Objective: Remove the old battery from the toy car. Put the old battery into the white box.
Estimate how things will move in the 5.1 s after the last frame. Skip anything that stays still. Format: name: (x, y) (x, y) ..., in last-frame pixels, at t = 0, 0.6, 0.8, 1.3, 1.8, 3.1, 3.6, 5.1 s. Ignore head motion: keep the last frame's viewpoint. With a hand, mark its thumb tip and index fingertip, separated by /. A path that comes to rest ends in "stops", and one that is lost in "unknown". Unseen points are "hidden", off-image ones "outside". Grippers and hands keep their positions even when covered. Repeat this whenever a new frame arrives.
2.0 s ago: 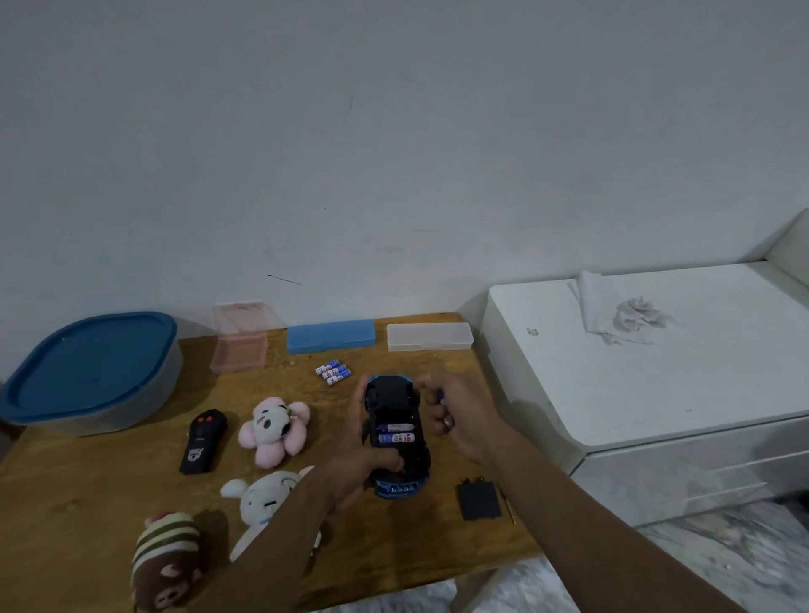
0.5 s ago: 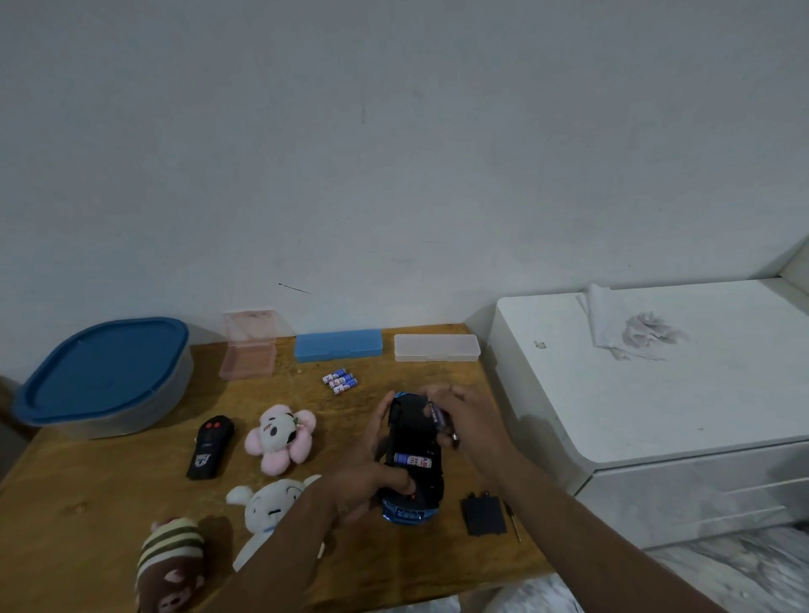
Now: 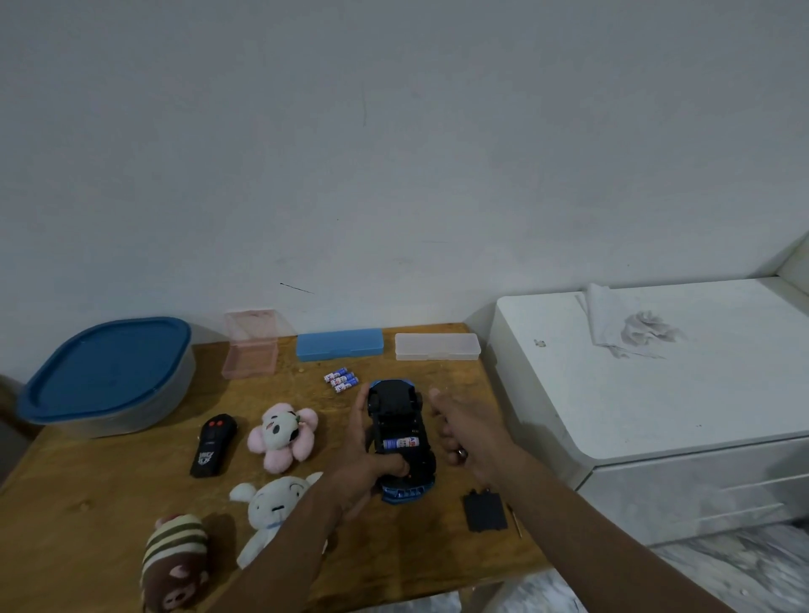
black and blue toy car: (401, 440) (390, 426) (389, 430) (393, 435) (396, 445) (407, 486) (397, 485) (393, 474)
blue and white battery: (460, 451) hidden hidden hidden (471, 419) (495, 458) (499, 451) hidden
blue and white battery: hidden hidden hidden (442, 410) (463, 411) (484, 462) (486, 457) hidden
blue and white battery: (401, 442) (394, 431) (391, 434) (393, 437) (453, 388) (487, 450) (489, 444) hidden
left hand: (406, 476)/(381, 385) (407, 457)/(362, 372) (402, 461)/(364, 374) (403, 472)/(366, 382) (402, 482)/(373, 389) (429, 508)/(410, 445) (410, 505)/(396, 477) (444, 354)/(438, 328)
right hand: (431, 394)/(428, 414) (417, 421)/(413, 432) (412, 426)/(415, 431) (402, 425)/(412, 421) (447, 372)/(436, 379) (465, 422)/(470, 435) (467, 418)/(473, 433) (479, 352)/(480, 359)

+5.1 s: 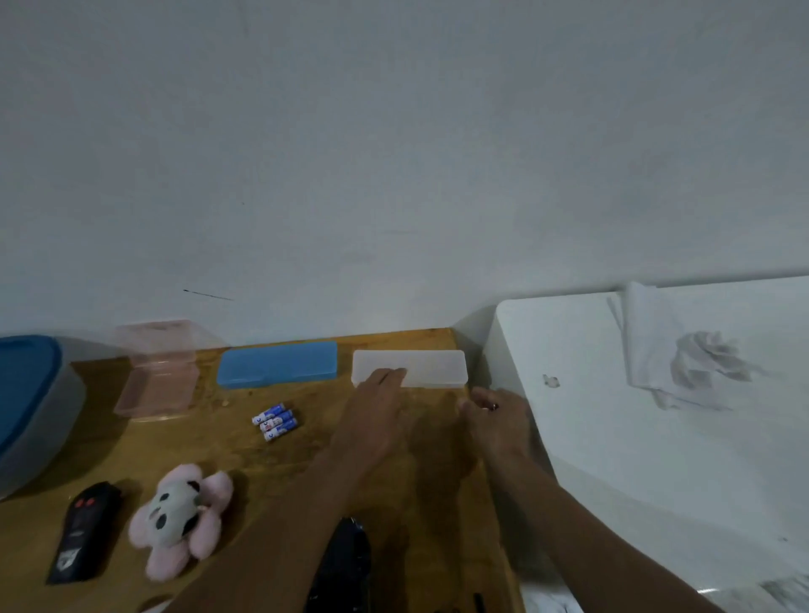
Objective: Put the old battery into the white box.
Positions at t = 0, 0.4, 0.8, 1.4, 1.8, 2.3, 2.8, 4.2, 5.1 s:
left hand: (409, 403)/(405, 359) (411, 386)/(416, 346) (399, 378)/(419, 346) (413, 367)/(414, 354) (411, 342)/(411, 341) (410, 337)/(410, 339) (411, 333)/(408, 340) (409, 355)/(419, 342) (368, 388)/(370, 367)
right hand: (462, 394)/(463, 403) (453, 384)/(459, 374) (454, 377)/(459, 376) (457, 377)/(460, 376) (459, 376)/(458, 379) (453, 375)/(453, 376) (444, 369)/(416, 344) (441, 366)/(441, 345) (447, 366)/(456, 361)

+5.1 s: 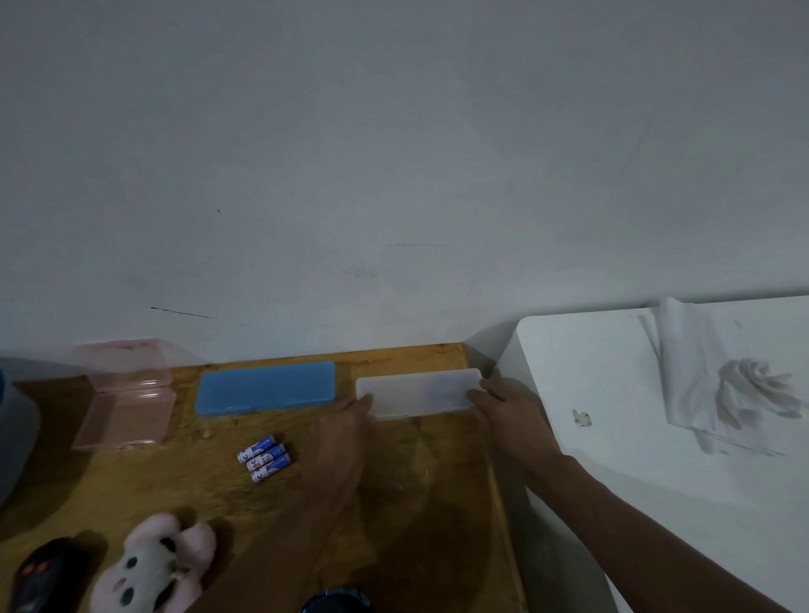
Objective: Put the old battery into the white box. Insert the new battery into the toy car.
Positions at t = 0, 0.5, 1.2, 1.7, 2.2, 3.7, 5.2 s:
black and blue toy car: (338, 603) (338, 603) (338, 603) (338, 603) (358, 603) (234, 503) (292, 509)
blue and white battery: (269, 469) (269, 469) (269, 469) (269, 469) (269, 469) (269, 469) (258, 565)
left hand: (371, 421)/(373, 395) (365, 413)/(369, 403) (372, 439)/(365, 411) outside/(302, 562) outside outside/(100, 539) outside/(134, 510)
right hand: (463, 398)/(471, 388) (463, 417)/(476, 409) (444, 442)/(461, 423) outside/(397, 566) outside (231, 529)/(237, 543) (235, 580)/(260, 548)

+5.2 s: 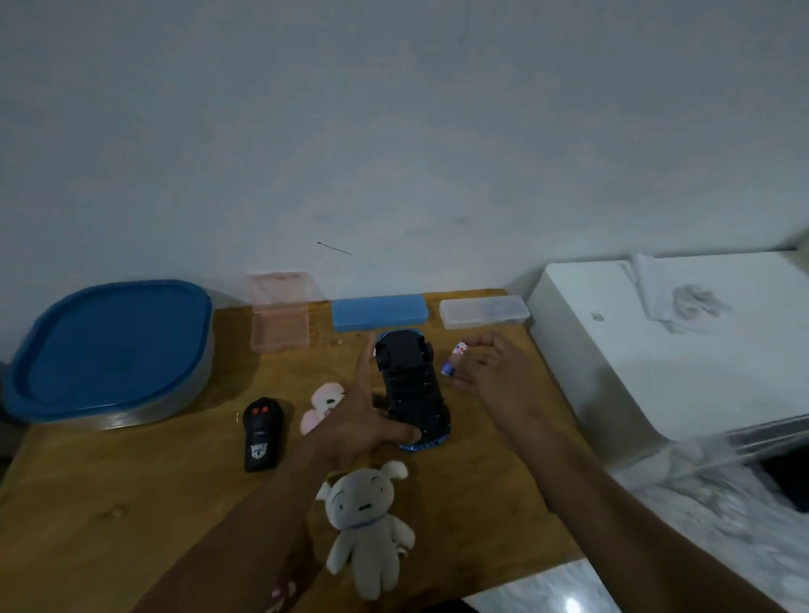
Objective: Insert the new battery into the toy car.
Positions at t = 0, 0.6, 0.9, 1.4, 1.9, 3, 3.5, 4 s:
black and blue toy car: (412, 388) (429, 353) (426, 357) (419, 353) (413, 348) (370, 380) (357, 370) (359, 371)
blue and white battery: (454, 359) (451, 333) (446, 337) (430, 337) (418, 334) (361, 360) (356, 338) (357, 335)
left hand: (414, 435)/(377, 333) (445, 398)/(414, 299) (448, 393)/(436, 311) (450, 392)/(432, 296) (431, 392)/(403, 283) (370, 415)/(335, 324) (370, 380)/(336, 315) (370, 376)/(331, 308)
right hand: (454, 355)/(460, 343) (459, 326)/(471, 328) (453, 329)/(460, 329) (450, 324)/(452, 330) (431, 327)/(443, 333) (397, 360)/(396, 350) (397, 360)/(383, 345) (398, 371)/(388, 352)

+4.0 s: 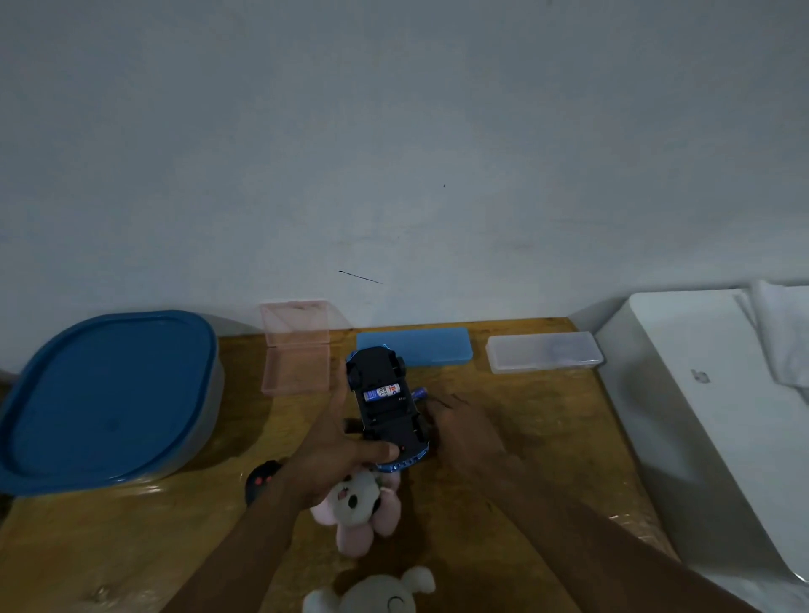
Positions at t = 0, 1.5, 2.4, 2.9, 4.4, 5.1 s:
black and blue toy car: (387, 408) (335, 492) (350, 485) (363, 434) (382, 428) (370, 439)
blue and white battery: (382, 392) hidden hidden (358, 415) (377, 408) (367, 419)
blue and white battery: hidden (320, 483) (345, 474) (363, 428) (381, 422) (370, 434)
blue and white battery: (418, 394) (418, 394) (418, 394) (418, 394) (454, 390) (392, 427)
left hand: (394, 455)/(352, 359) (345, 567)/(300, 414) (356, 545)/(333, 414) (374, 489)/(343, 385) (395, 484)/(344, 371) (390, 497)/(345, 381)
right hand: (431, 432)/(420, 405) (343, 518)/(321, 502) (357, 469)/(336, 447) (427, 407)/(415, 399) (452, 382)/(463, 379) (397, 415)/(405, 420)

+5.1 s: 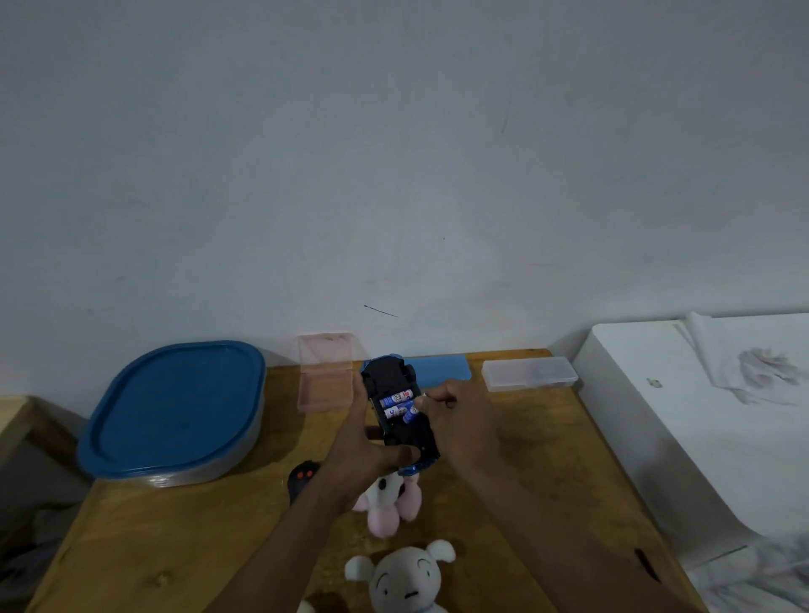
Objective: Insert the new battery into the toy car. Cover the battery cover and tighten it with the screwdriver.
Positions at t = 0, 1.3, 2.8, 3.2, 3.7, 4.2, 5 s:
black and blue toy car: (399, 413) (404, 409) (421, 440) (486, 491) (587, 552) (599, 583) (592, 568)
black battery cover: hidden hidden hidden hidden (641, 594) (635, 587) (650, 528)
blue and white battery: (397, 398) (401, 393) (418, 422) (483, 472) (583, 533) (592, 566) (585, 549)
blue and white battery: (399, 409) (402, 405) (419, 436) (485, 486) (586, 548) (599, 582) (590, 564)
blue and white battery: (415, 409) (405, 415) (418, 447) (486, 498) (589, 563) (603, 597) (593, 579)
left hand: (417, 456)/(379, 372) (417, 455)/(388, 372) (419, 489)/(400, 384) (489, 536)/(451, 420) (602, 612)/(540, 482) outside/(549, 520) outside/(542, 496)
right hand: (420, 394)/(426, 398) (416, 398)/(421, 404) (432, 441)/(451, 427) (512, 475)/(519, 474) (675, 588)/(670, 583) (639, 602)/(630, 564) (665, 522)/(663, 516)

